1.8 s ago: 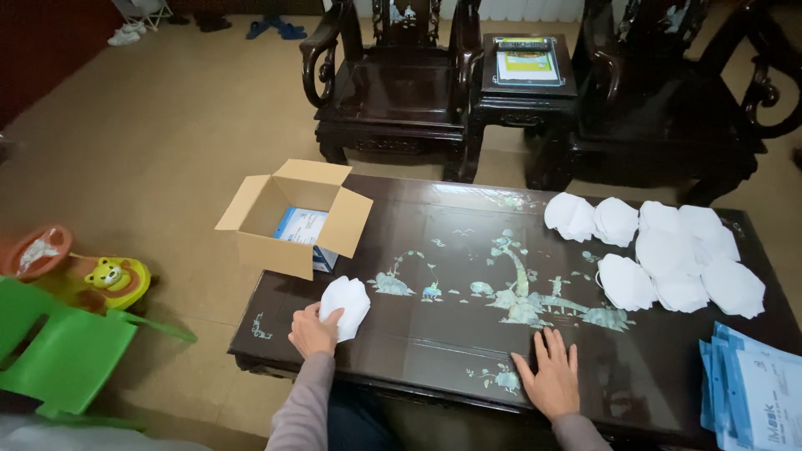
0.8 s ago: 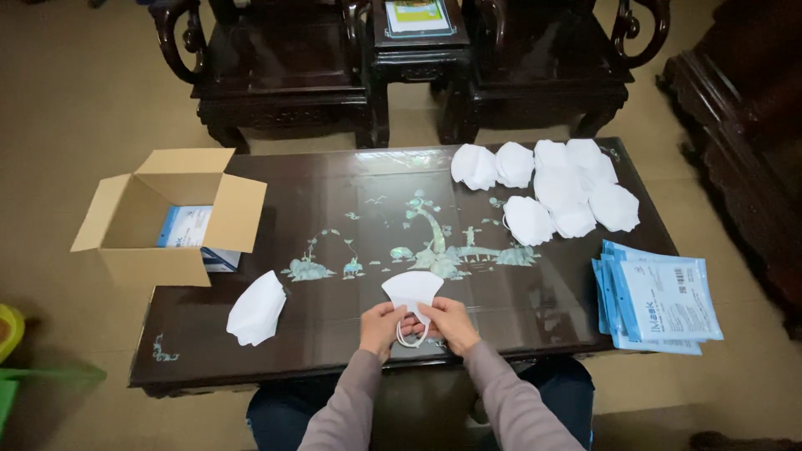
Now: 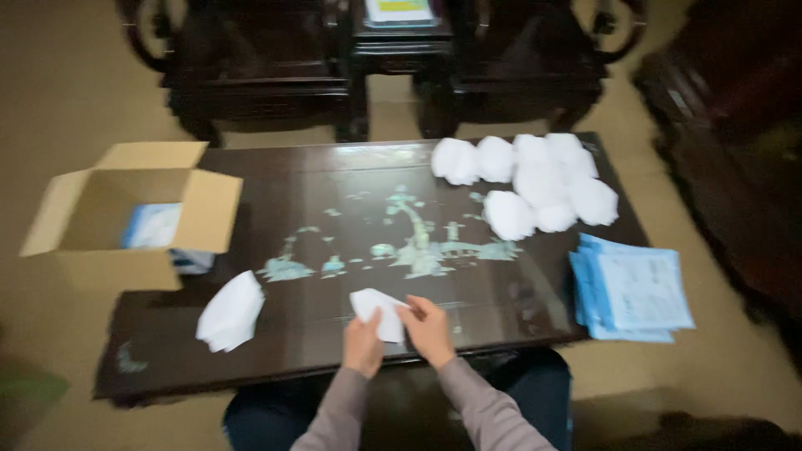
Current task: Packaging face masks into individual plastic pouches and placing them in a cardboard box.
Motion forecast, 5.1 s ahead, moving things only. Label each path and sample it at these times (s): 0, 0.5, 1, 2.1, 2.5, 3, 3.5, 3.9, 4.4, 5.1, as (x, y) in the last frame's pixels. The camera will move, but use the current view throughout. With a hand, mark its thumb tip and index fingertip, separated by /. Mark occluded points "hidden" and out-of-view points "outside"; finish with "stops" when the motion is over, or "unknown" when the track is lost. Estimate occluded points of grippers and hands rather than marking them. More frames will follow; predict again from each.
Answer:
white folded face mask: (380, 312) (360, 308) (361, 309) (384, 309) (398, 311) (396, 296) hidden hidden hidden hidden
blue and white plastic pouch: (642, 289) (645, 283) (652, 282) (431, 284) (431, 285) (410, 294) (416, 303) (464, 290) (479, 290) (479, 290)
left hand: (379, 310)/(384, 308) (360, 305)/(359, 302) (360, 305)/(356, 303) (385, 303)/(384, 304) (401, 309)/(395, 308) (402, 296)/(405, 299) (400, 299)/(391, 298) (320, 301)/(312, 290) (230, 317)/(200, 313) (213, 314)/(209, 311)
right hand: (405, 309)/(409, 298) (593, 305)/(615, 293) (617, 317)/(620, 303) (411, 316)/(414, 309) (416, 308)/(418, 305) (401, 325)/(401, 314) (410, 311)/(412, 290) (461, 306)/(457, 280) (404, 335)/(399, 311) (401, 342)/(397, 317)

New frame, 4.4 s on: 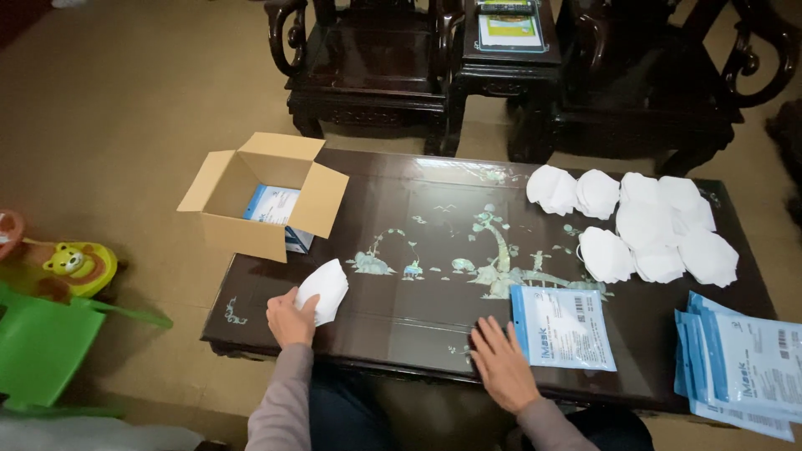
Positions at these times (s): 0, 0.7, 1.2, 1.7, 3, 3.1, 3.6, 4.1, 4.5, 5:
blue and white plastic pouch: (563, 327) (563, 327) (563, 327) (563, 327) (563, 328) (564, 328) (554, 329) (542, 329) (518, 329) (509, 333)
white folded face mask: (322, 289) (326, 284) (381, 301) (457, 311) (456, 336) (460, 336) (491, 333) (506, 335) hidden hidden
left hand: (317, 298)/(294, 289) (308, 292)/(305, 289) (355, 303)/(355, 302) (455, 327)/(453, 325) (462, 329)/(459, 334) (467, 329)/(464, 334) (498, 329)/(492, 328) (511, 341)/(505, 339) (504, 318)/(516, 325) (493, 326)/(482, 340)
right hand: (474, 356)/(473, 330) (469, 361)/(469, 336) (469, 334)/(475, 301) (465, 316)/(469, 332) (516, 333)/(536, 326) (522, 332)/(537, 331) (521, 338)/(528, 339) (523, 338)/(527, 335) (500, 354)/(504, 356) (508, 339)/(520, 319)

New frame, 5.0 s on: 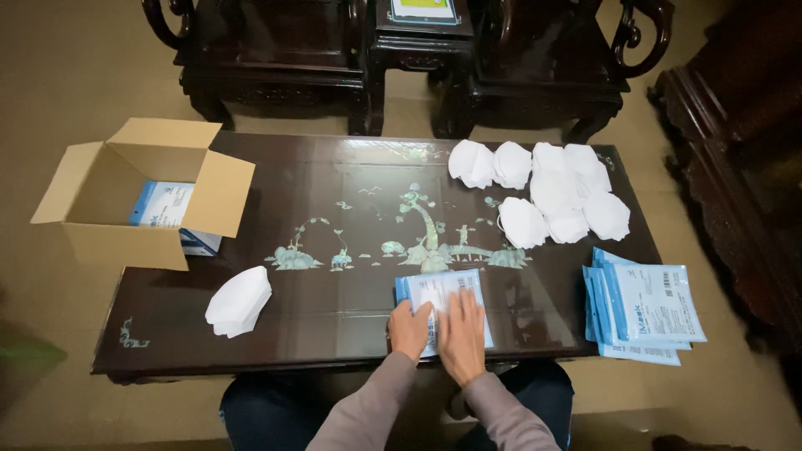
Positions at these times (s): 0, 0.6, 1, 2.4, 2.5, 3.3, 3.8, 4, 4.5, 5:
blue and white plastic pouch: (441, 311) (507, 299) (526, 300) stops
white folded face mask: (238, 301) (238, 301) (238, 301) (241, 302) (240, 300) (224, 300) (381, 305) (396, 290) (393, 316) (393, 308)
left hand: (427, 305)/(417, 321) (365, 296)/(345, 275) (358, 296)/(344, 277) (233, 306)/(203, 302) (233, 307)/(216, 307) (205, 310)/(206, 311) (358, 293)/(360, 291) (391, 304)/(392, 302) (388, 314)/(388, 305) (390, 304)/(392, 299)
right hand: (442, 315)/(452, 293) (494, 302)/(502, 282) (470, 303)/(474, 281) (432, 314)/(437, 291) (431, 314)/(437, 291) (430, 314)/(437, 290) (394, 308)/(386, 297) (403, 294)/(410, 306) (409, 307)/(406, 303) (411, 305)/(415, 301)

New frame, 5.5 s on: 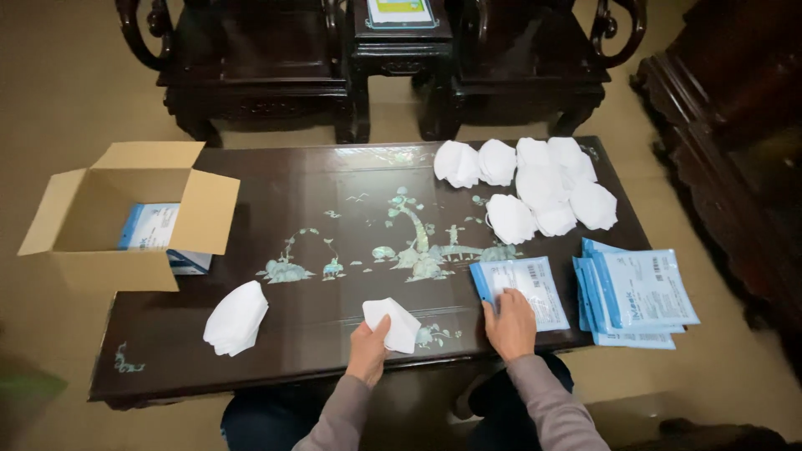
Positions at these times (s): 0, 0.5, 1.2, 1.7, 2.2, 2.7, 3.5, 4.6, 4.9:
blue and white plastic pouch: (519, 296) (485, 301) (459, 312) (437, 311) (443, 313) (519, 297) stops
white folded face mask: (392, 323) (424, 325) (434, 318) hidden hidden hidden hidden hidden hidden
white folded face mask: (236, 317) (236, 317) (236, 317) (236, 317) (236, 317) (236, 317) (241, 315) (395, 299) (395, 292)
left hand: (386, 318)/(390, 316) (419, 320)/(422, 319) (428, 305)/(434, 324) (423, 307)/(420, 319) (387, 308)/(377, 291) (356, 312)/(338, 291) (235, 321)/(210, 316) (385, 298)/(384, 299) (391, 306)/(385, 304)
right hand: (483, 304)/(498, 304) (460, 318)/(468, 322) (439, 326)/(446, 323) (443, 329)/(447, 312) (429, 317)/(436, 293) (495, 304)/(502, 278) (419, 323)/(420, 298) (405, 305)/(405, 308) (405, 311)/(406, 308)

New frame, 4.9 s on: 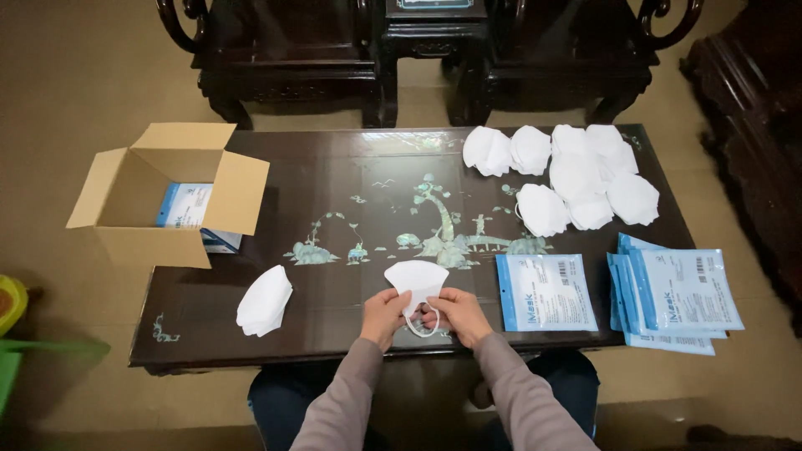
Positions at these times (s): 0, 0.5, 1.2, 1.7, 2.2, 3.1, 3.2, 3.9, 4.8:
blue and white plastic pouch: (546, 292) (546, 292) (545, 293) (495, 297) (479, 303) (454, 307) (456, 308) (554, 292) (553, 292)
white folded face mask: (416, 282) (413, 309) (413, 308) (451, 313) (447, 312) hidden hidden hidden hidden
left hand: (412, 296)/(406, 293) (410, 303)/(408, 294) (415, 298)/(411, 299) (451, 304)/(447, 304) (450, 311)/(445, 323) (438, 299)/(434, 310) (437, 298)/(430, 304) (375, 295)/(357, 275) (257, 308)/(234, 301)
right hand: (426, 301)/(427, 298) (428, 300)/(428, 296) (506, 298)/(528, 286) (475, 316)/(478, 311) (460, 317)/(464, 320) (454, 316)/(461, 294) (448, 314)/(454, 290) (534, 293)/(546, 274) (448, 308)/(456, 284)

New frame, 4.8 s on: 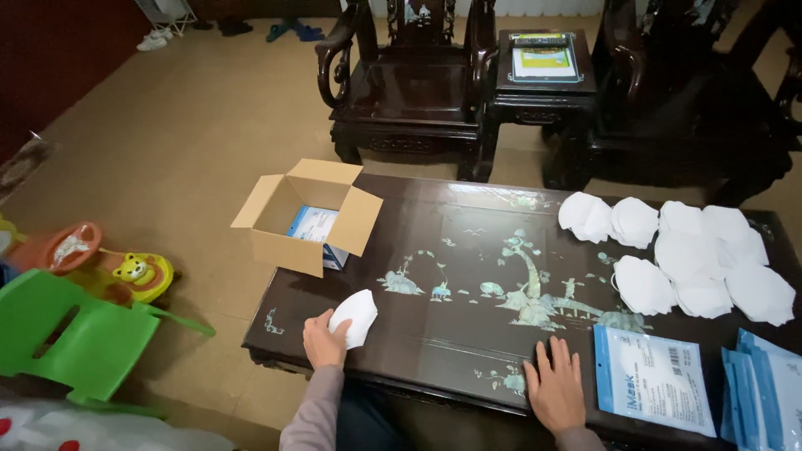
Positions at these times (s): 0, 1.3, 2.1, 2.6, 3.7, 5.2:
blue and white plastic pouch: (653, 380) (653, 380) (653, 380) (649, 375) (566, 365) (640, 372)
white folded face mask: (353, 317) (491, 333) (484, 349) (486, 351) (531, 357) hidden
left hand: (348, 322)/(330, 312) (490, 348)/(491, 346) (457, 332)/(484, 334) (486, 349)/(486, 346) (537, 365)/(535, 378) (450, 336)/(435, 312)
right hand: (526, 367)/(538, 345) (500, 344)/(504, 353) (503, 352)/(505, 347) (598, 366)/(625, 358) (541, 369)/(546, 368) (626, 371)/(640, 353)

